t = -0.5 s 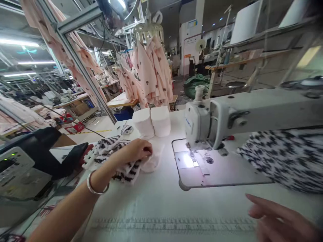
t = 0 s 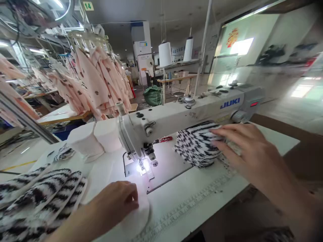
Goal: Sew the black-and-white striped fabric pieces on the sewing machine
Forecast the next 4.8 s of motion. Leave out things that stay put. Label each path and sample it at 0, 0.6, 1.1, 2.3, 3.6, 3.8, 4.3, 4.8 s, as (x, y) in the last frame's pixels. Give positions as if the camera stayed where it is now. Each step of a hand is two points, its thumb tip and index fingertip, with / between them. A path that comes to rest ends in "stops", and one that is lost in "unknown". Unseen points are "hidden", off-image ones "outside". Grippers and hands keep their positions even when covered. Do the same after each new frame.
black-and-white striped fabric piece: (206, 134) (211, 129) (141, 208) (134, 208) (138, 192) (138, 189) stops
left hand: (133, 199)/(135, 204) (237, 183)/(227, 149) (142, 199)/(148, 199) (131, 183)/(128, 184) (134, 190)/(143, 175) (133, 187)/(141, 172) (130, 189)/(137, 181) (133, 200)/(135, 203)
right hand: (219, 138)/(214, 133) (222, 104)/(220, 108) (160, 217)/(152, 192) (148, 211)/(142, 195) (151, 187)/(141, 177) (150, 184)/(141, 175) (158, 185)/(143, 178) (155, 188)/(146, 192)

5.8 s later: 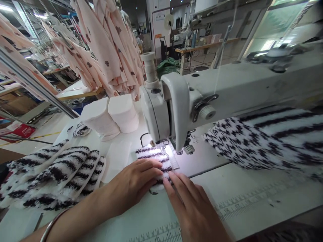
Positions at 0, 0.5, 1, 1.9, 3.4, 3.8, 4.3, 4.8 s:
black-and-white striped fabric piece: (155, 165) (151, 155) (151, 156) (148, 167) (153, 166) (152, 165) (155, 166) (148, 151)
left hand: (156, 179)/(166, 175) (153, 162)/(161, 161) (152, 162)/(154, 163) (149, 164)/(157, 161) (149, 187)/(156, 185) (150, 189)/(159, 186) (163, 188)/(171, 181) (158, 171)/(165, 161)
right hand: (183, 198)/(165, 180) (179, 175)/(161, 163) (182, 168)/(165, 160) (177, 184)/(158, 163) (211, 196)/(183, 176) (178, 202)/(160, 181) (188, 190)/(170, 175) (182, 173)/(167, 161)

